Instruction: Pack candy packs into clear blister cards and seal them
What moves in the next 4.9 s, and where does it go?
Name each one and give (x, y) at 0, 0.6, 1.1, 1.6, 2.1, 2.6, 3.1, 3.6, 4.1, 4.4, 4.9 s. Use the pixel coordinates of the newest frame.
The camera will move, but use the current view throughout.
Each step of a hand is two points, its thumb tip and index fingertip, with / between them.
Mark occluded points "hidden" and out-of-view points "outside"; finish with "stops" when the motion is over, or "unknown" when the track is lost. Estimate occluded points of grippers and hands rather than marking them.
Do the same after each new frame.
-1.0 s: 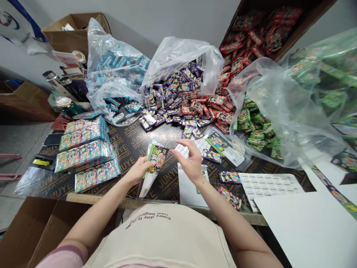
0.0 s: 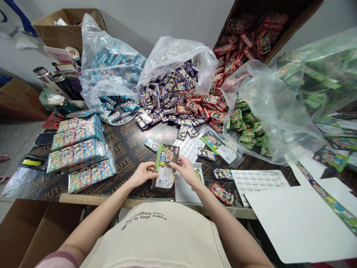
clear blister card with green and black header: (166, 167) (163, 179) (163, 182) (164, 182) (151, 172) (142, 165) (143, 165) (143, 165) (141, 161) (142, 161) (140, 160)
blue candy pack: (151, 144) (151, 144) (151, 144) (151, 144) (151, 144) (156, 160) (172, 157) (164, 166) hidden hidden hidden
purple candy pack: hidden hidden hidden hidden hidden hidden hidden hidden hidden (151, 119) (157, 152)
left hand: (160, 173)/(160, 167) (155, 158)/(160, 160) (162, 168)/(161, 167) (162, 170)/(164, 168) (133, 158)/(134, 158) (158, 165)/(155, 162) (158, 178)/(161, 156) (153, 175)/(156, 149) (152, 171)/(152, 146) (153, 167)/(147, 143) (159, 151)/(159, 157)
right hand: (167, 166)/(166, 158) (169, 158)/(169, 157) (170, 166)/(166, 165) (169, 165)/(168, 166) (159, 152)/(161, 140) (160, 151)/(161, 157) (168, 168)/(172, 151) (162, 177)/(164, 156) (153, 132)/(158, 121) (146, 122)/(147, 119) (158, 164)/(159, 140)

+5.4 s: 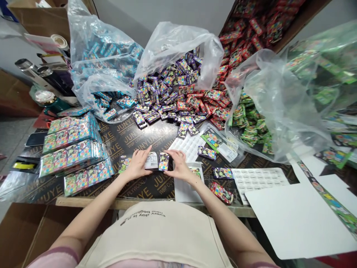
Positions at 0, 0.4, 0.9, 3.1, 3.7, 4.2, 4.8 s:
green candy pack: hidden hidden hidden (257, 133) (163, 160) (155, 164) (161, 157)
left hand: (151, 172)/(153, 147) (153, 169)/(152, 144) (153, 166)/(153, 146) (154, 166)/(153, 148) (162, 155)/(159, 160) (159, 172)/(159, 166) (146, 170)/(147, 144)
right hand: (166, 169)/(164, 151) (168, 160)/(169, 144) (212, 116)/(218, 108) (255, 138)/(261, 133) (164, 171)/(168, 148) (166, 161)/(167, 141) (163, 166)/(162, 148)

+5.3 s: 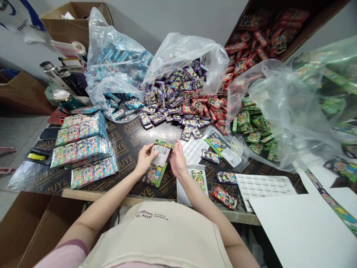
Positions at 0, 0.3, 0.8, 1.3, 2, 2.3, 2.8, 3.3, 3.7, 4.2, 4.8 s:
clear blister card with green and black header: (158, 164) (163, 174) (160, 178) (160, 178) (164, 179) (164, 179) (164, 179) (164, 177) (161, 179) (159, 178) (151, 170)
left hand: (159, 153)/(156, 144) (158, 152)/(159, 155) (155, 156)/(155, 154) (159, 157)/(158, 156) (162, 161)/(166, 160) (164, 160)/(164, 160) (165, 162)/(161, 161) (164, 161)/(162, 161) (160, 161)/(160, 161) (163, 161)/(158, 162) (150, 180)/(161, 169)
right hand: (176, 143)/(176, 138) (168, 150)/(173, 147) (167, 156)/(169, 154) (166, 156)/(168, 157) (199, 160)/(196, 159) (195, 167)/(193, 164) (193, 165)/(191, 165) (194, 165)/(192, 167) (162, 157)/(167, 158) (159, 158)/(163, 155) (203, 162)/(202, 163)

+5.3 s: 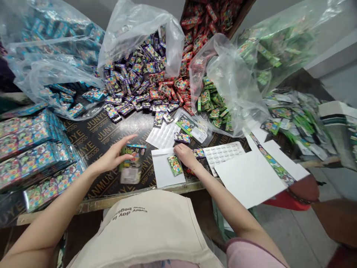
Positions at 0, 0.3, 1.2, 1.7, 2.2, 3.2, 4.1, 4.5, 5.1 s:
clear blister card with green and black header: (132, 164) (136, 171) (132, 174) (120, 173) (26, 205) (53, 185) stops
clear blister card with green and black header: hidden hidden hidden hidden hidden (199, 131) (127, 174) (134, 161) (136, 153)
left hand: (134, 155)/(138, 142) (135, 157)/(138, 149) (133, 155)/(127, 154) (106, 182)/(112, 173) (72, 189)/(69, 176) (136, 156)/(134, 143) (134, 163)/(139, 150) (130, 150)/(128, 158) (132, 157)/(132, 150)
right hand: (177, 150)/(176, 154) (174, 145)/(174, 147) (126, 154)/(133, 152) (144, 137)/(147, 132) (149, 149)/(148, 149) (198, 126)/(197, 130) (135, 162)/(131, 141) (131, 152)/(132, 150) (140, 164)/(140, 155)

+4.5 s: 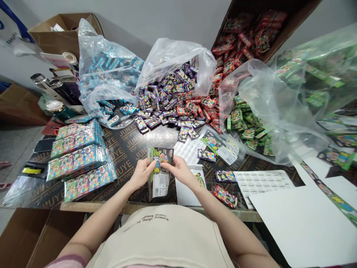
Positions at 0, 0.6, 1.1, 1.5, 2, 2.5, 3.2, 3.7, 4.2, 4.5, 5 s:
clear blister card with green and black header: (161, 173) (163, 166) (165, 180) (164, 185) (164, 185) (166, 187) (164, 189) (163, 190) (164, 190) (163, 188) (146, 172)
left hand: (158, 162)/(155, 169) (159, 169)/(158, 162) (163, 173)/(162, 159) (156, 163)/(164, 166) (159, 173)/(161, 170) (164, 178)/(166, 177) (165, 182)/(163, 180) (161, 178)/(161, 180) (158, 185)/(162, 183) (153, 180)/(160, 178) (131, 172)/(130, 165)
right hand: (159, 164)/(160, 162) (166, 177)/(165, 168) (178, 160)/(170, 157) (174, 166)/(171, 164) (176, 169)/(171, 167) (179, 174)/(174, 172) (173, 179)/(171, 177) (172, 177)/(169, 179) (175, 181)/(171, 182) (175, 183)/(169, 177) (145, 138)/(145, 132)

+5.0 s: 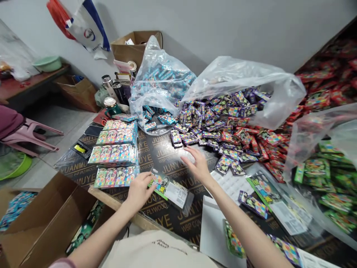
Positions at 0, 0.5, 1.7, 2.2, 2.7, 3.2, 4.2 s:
clear blister card with green and black header: (170, 191) (166, 186) (162, 186) (162, 186) (163, 186) (165, 189) (166, 184)
blue candy pack: hidden hidden (190, 186) (195, 210) (203, 203) (194, 209) hidden
left hand: (157, 186)/(158, 178) (184, 210)/(191, 186) (191, 193)/(186, 190) (202, 213)/(201, 205) (178, 210)/(186, 183) (176, 207)/(190, 184) (197, 195)/(192, 171)
right hand: (182, 156)/(182, 148) (161, 121)/(164, 113) (187, 199)/(195, 175) (191, 214)/(191, 190) (197, 211)/(205, 188) (193, 217)/(192, 190) (212, 178)/(221, 157)

